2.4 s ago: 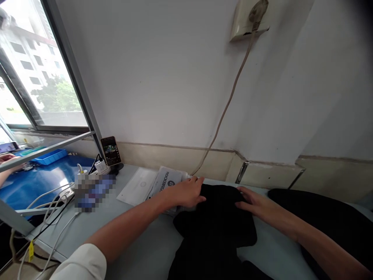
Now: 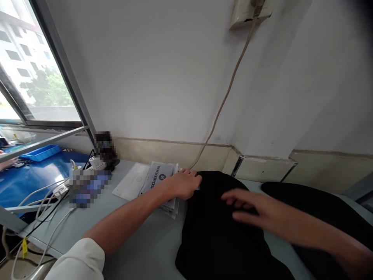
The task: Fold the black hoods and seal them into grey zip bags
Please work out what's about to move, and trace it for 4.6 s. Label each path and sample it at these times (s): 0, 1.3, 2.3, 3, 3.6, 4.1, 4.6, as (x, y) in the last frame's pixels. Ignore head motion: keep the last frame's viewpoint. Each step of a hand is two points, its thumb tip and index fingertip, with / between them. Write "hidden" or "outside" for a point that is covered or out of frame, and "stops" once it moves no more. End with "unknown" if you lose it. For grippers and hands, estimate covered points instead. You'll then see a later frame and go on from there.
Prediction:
black hood: (224, 229) (235, 237) (226, 216) (223, 209) (246, 236) (242, 238) (238, 232)
left hand: (189, 187)/(199, 184) (207, 208)/(206, 198) (217, 265)/(213, 229) (202, 215)/(209, 210) (220, 215)/(216, 195) (208, 220)/(207, 201) (220, 230)/(223, 224)
right hand: (231, 213)/(220, 199) (245, 217)/(254, 220) unknown

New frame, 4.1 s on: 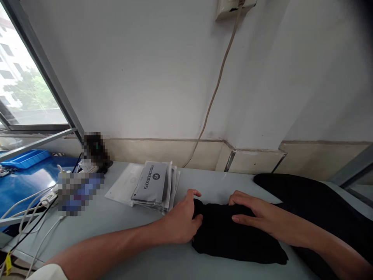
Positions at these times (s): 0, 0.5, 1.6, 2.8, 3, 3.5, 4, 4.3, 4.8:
black hood: (236, 233) (233, 227) (212, 208) (230, 220) (229, 220) (231, 219) (229, 218) (228, 214) (219, 225)
frosted grey zip bag: (125, 184) (125, 184) (125, 184) (125, 187) (125, 187) (126, 186) (129, 169) (169, 211) (176, 199)
left hand: (202, 218)/(201, 198) (214, 227)/(217, 221) (203, 235)/(210, 215) (135, 181)/(134, 183) (135, 181)/(133, 184) (136, 180)/(135, 184) (138, 160)/(139, 156) (186, 202)/(192, 186) (188, 195)/(190, 187)
right hand: (230, 214)/(233, 219) (226, 209)/(233, 206) (212, 204)/(208, 186) (218, 201)/(221, 191) (219, 199)/(220, 194) (219, 200)/(220, 191) (220, 203)/(212, 198) (222, 207)/(211, 205) (207, 208)/(199, 204)

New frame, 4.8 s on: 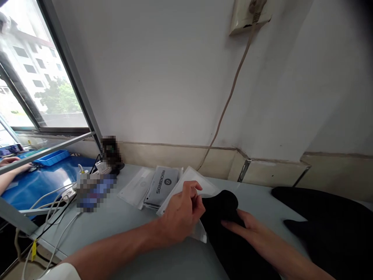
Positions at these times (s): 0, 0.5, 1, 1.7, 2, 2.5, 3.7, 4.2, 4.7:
black hood: (233, 236) (232, 239) (242, 246) (232, 240) (232, 249) (217, 194) (236, 211) (234, 223) (227, 226)
frosted grey zip bag: (189, 204) (201, 202) (202, 210) (205, 206) (201, 221) (184, 186) (201, 217) (205, 235) (210, 241)
left hand: (200, 201)/(203, 194) (205, 207)/(214, 199) (208, 211)/(198, 179) (208, 203)/(198, 183) (214, 220)/(207, 201) (191, 181)/(184, 178) (200, 191)/(201, 195) (202, 201)/(197, 192) (204, 206)/(200, 213)
right hand: (220, 216)/(211, 212) (219, 206)/(215, 209) (218, 204)/(213, 211) (223, 203)/(226, 204) (218, 221)/(206, 210) (233, 195)/(226, 194) (226, 205)/(219, 194) (223, 218)/(217, 214) (222, 208)/(217, 213)

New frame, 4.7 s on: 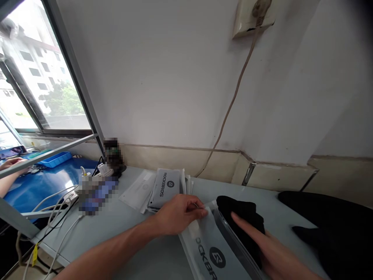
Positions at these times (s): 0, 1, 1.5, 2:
black hood: (234, 233) (239, 244) (242, 251) hidden
frosted grey zip bag: (217, 249) (233, 236) (243, 252) (221, 223)
left hand: (210, 211)/(205, 218) (222, 213)/(220, 208) (248, 266)/(233, 228) (213, 209)/(205, 197)

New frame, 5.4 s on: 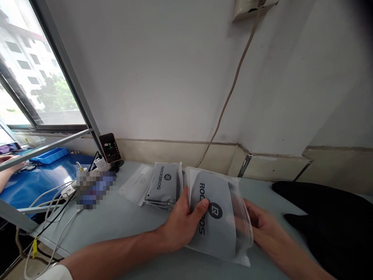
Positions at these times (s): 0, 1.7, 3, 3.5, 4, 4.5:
black hood: (214, 215) (214, 211) (223, 243) (216, 226) (231, 245) (225, 246)
frosted grey zip bag: (216, 215) (216, 212) (223, 239) (216, 223) (231, 243) (225, 243)
left hand: (208, 196)/(206, 193) (214, 203)/(212, 199) (203, 221)/(196, 221) (194, 187)/(181, 187) (204, 220)/(207, 208) (210, 216)/(207, 217)
right hand: (227, 210)/(218, 197) (228, 205)/(217, 198) (234, 207)/(227, 206) (242, 196)/(236, 188) (235, 198)/(235, 208) (230, 197)/(232, 207)

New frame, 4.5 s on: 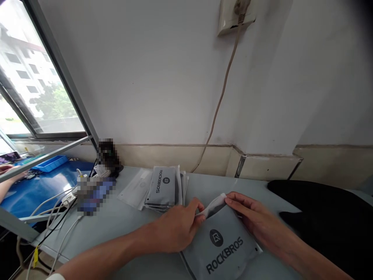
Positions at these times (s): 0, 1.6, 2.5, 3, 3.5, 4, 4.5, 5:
black hood: (220, 245) (216, 206) (203, 198) (208, 209) (197, 216) (166, 185) (168, 186) (182, 200)
frosted grey zip bag: (220, 243) (216, 204) (204, 197) (210, 209) (198, 216) (167, 185) (169, 186) (184, 200)
stack of packed grey bags: (164, 188) (164, 188) (164, 188) (164, 188) (164, 188) (164, 188) (165, 198) (176, 211)
left hand: (205, 217)/(204, 218) (200, 201)/(201, 195) (188, 190)/(192, 192) (195, 205)/(196, 201) (185, 188)/(187, 190) (161, 169)/(154, 161) (171, 174)/(159, 167) (179, 185)/(169, 174)
right hand: (224, 198)/(227, 208) (241, 185)/(237, 186) (223, 214)/(207, 197) (216, 218)/(207, 209) (214, 221)/(214, 239) (208, 216)/(208, 227) (207, 203)/(198, 198) (190, 185)/(187, 191)

